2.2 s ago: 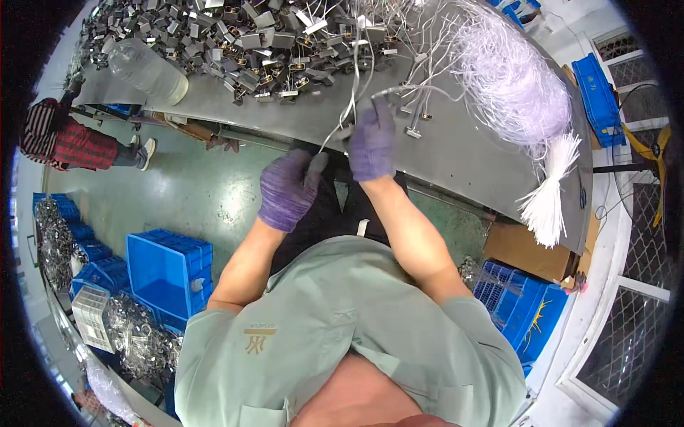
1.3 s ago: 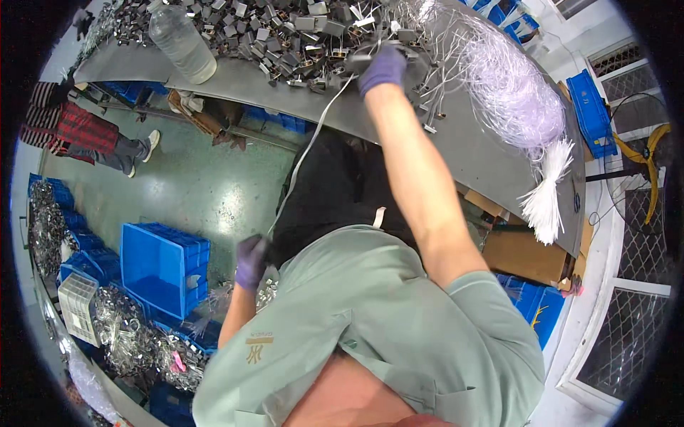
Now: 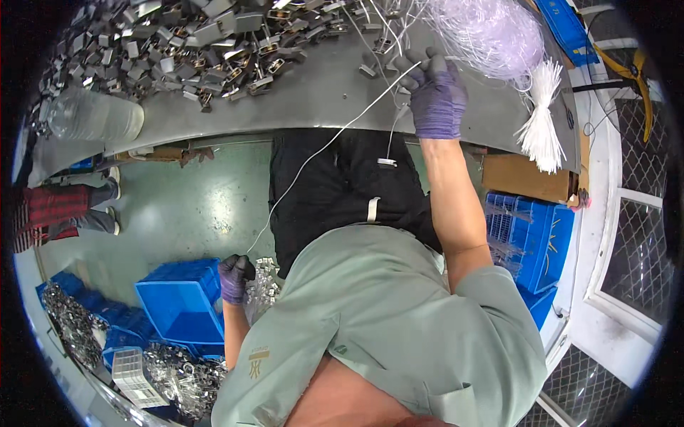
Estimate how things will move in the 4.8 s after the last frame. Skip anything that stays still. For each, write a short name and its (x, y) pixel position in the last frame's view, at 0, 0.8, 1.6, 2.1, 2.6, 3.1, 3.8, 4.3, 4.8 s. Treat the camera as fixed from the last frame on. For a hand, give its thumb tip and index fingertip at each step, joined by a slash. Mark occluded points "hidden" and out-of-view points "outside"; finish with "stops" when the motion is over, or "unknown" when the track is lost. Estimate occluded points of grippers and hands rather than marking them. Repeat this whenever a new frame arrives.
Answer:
white wire with metal end piece: (315, 155) (366, 112) hidden hidden hidden hidden hidden hidden hidden
white wire with metal end piece: hidden hidden (362, 82) (359, 75) (322, 57) (333, 84) (350, 80) (345, 74) (337, 61)
left hand: (243, 258)/(246, 272) (317, 142)/(321, 160) (381, 145)/(370, 127) (379, 137)/(374, 123) (373, 133)/(369, 122) (374, 136)/(365, 125) (395, 117)/(390, 113) (371, 116)/(362, 107) (352, 125)/(345, 116)
right hand: (435, 55)/(425, 51) (385, 96)/(382, 105) (447, 39)/(448, 38) (467, 47)/(470, 47) (534, 145)/(530, 141) (521, 65)/(511, 62) (407, 127)/(394, 104) (403, 99)/(400, 91) (351, 81)/(355, 72)

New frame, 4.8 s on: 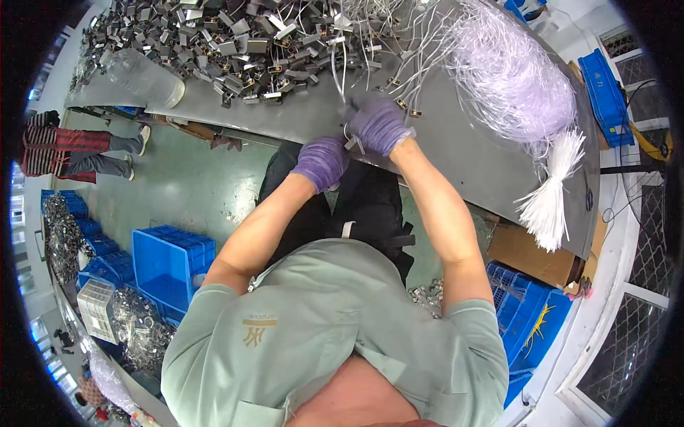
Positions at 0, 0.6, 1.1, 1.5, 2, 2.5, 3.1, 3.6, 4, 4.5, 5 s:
white wire with metal end piece: (342, 91) (311, 104) (303, 111) (309, 99) (293, 147) (318, 166) (334, 154) (335, 152) (341, 151) (383, 127) (380, 137)
left hand: (343, 152)/(341, 143) (298, 140)/(311, 144) (288, 153)/(286, 150) (296, 149)/(296, 144) (264, 227)/(260, 236) (252, 260)/(244, 268) (251, 244)/(241, 251) (246, 237)/(235, 244) (247, 234)/(235, 241) (300, 194)/(293, 206) (339, 172)/(336, 189)
right hand: (344, 110)/(354, 103) (310, 78)/(320, 83) (307, 78)/(315, 82) (346, 119)/(348, 110) (321, 74)/(321, 82) (369, 89)/(368, 84) (415, 74)/(403, 70) (424, 74)/(418, 74) (423, 76)/(417, 80) (457, 78)/(441, 79) (387, 130)/(385, 128)

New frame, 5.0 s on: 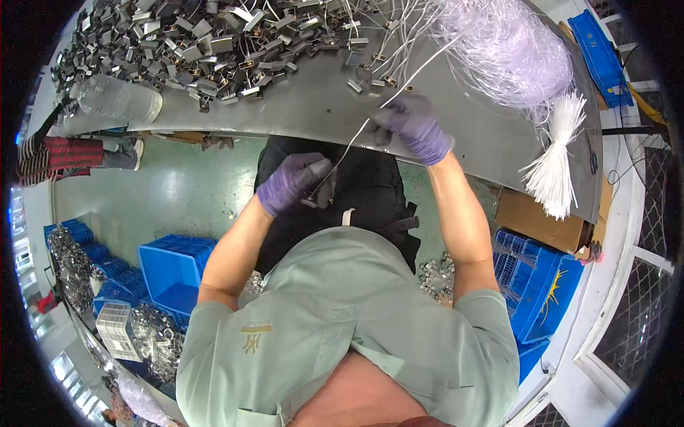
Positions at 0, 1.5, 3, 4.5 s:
white wire with metal end piece: hidden hidden (334, 74) (318, 80)
thin clear plastic tubing: hidden hidden (419, 98) (370, 71)
left hand: (329, 164)/(329, 181) (361, 49)/(344, 42) (323, 129)/(331, 127) (327, 122)/(325, 131)
right hand: (374, 112)/(372, 110) (453, 71)/(457, 75) (405, 111)/(398, 112) (367, 125)/(363, 118)

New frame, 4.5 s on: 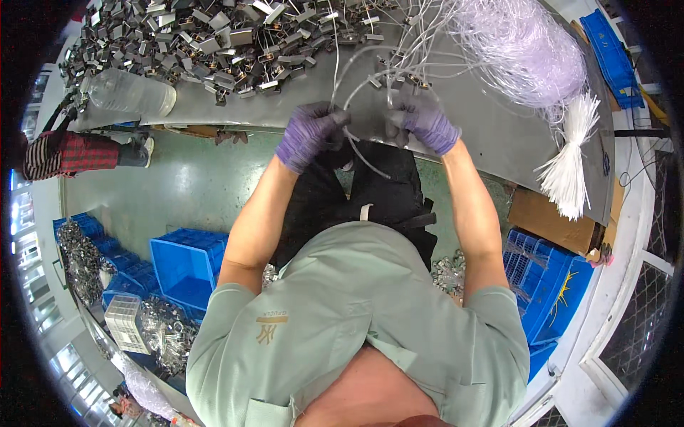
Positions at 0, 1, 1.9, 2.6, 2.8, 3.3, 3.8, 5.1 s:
white wire with metal end piece: (338, 75) (341, 84) (303, 118) (343, 106) (363, 92) (374, 91) (382, 92) hidden
thin clear plastic tubing: (390, 66) (379, 62) (396, 19) (391, 40) (419, 32) (415, 53) (411, 59) hidden
left hand: (348, 117)/(345, 125) (339, 122)/(339, 135) (261, 234)/(258, 250) (305, 189)/(302, 214) (311, 171)/(309, 197) (314, 131)/(324, 129) (337, 131)/(351, 112) (384, 40)/(389, 43)
right hand: (387, 121)/(382, 113) (349, 142)/(349, 135) (360, 18)/(354, 18) (358, 70)/(350, 68) (381, 61)/(379, 55) (369, 91)/(368, 86) (367, 102)/(371, 101) outside

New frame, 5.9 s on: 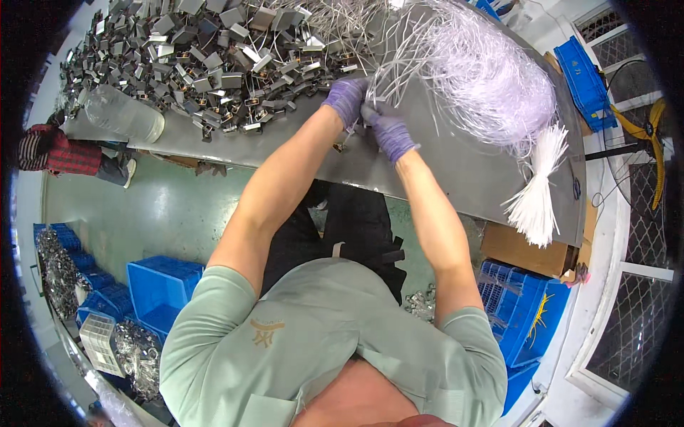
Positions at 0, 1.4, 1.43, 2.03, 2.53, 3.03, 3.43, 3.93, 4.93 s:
white wire with metal end piece: hidden (284, 120) (282, 126) (283, 163) (298, 160) (320, 146) (321, 147) (350, 142) hidden
left hand: (378, 89)/(383, 86) (278, 173)/(277, 177) (271, 184)/(274, 195) (226, 259)/(224, 275) (229, 251)/(226, 268) (257, 224)/(254, 243) (259, 161)/(281, 178) (312, 127)/(331, 133) (373, 64)/(368, 64)
right hand: (362, 107)/(362, 105) (414, 61)/(407, 63) (385, 81)/(381, 83) (358, 72)/(354, 68) (389, 69)/(382, 71) (347, 111)/(350, 103) (321, 145)/(321, 150) (352, 129)/(351, 123) (370, 148)/(368, 145)

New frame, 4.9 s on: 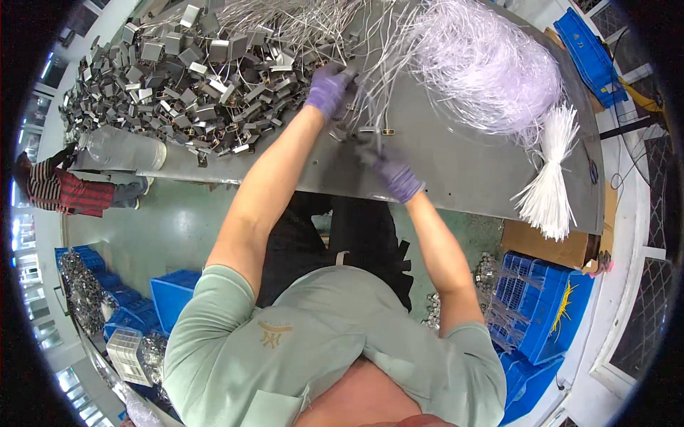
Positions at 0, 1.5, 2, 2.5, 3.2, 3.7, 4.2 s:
white wire with metal end piece: hidden (287, 171) (308, 161) (325, 158) (319, 150) (324, 159) (346, 111)
left hand: (355, 68)/(352, 69) (238, 260)/(241, 276) (262, 209)/(274, 227) (288, 192)/(304, 193) (294, 180)/(311, 175) (297, 166)/(312, 160) (339, 140)/(339, 144)
right hand: (361, 156)/(361, 152) (311, 113)/(305, 115) (308, 141)/(310, 143) (334, 134)/(324, 140) (320, 123)/(326, 123) (322, 156)/(328, 151) (470, 110)/(452, 108)

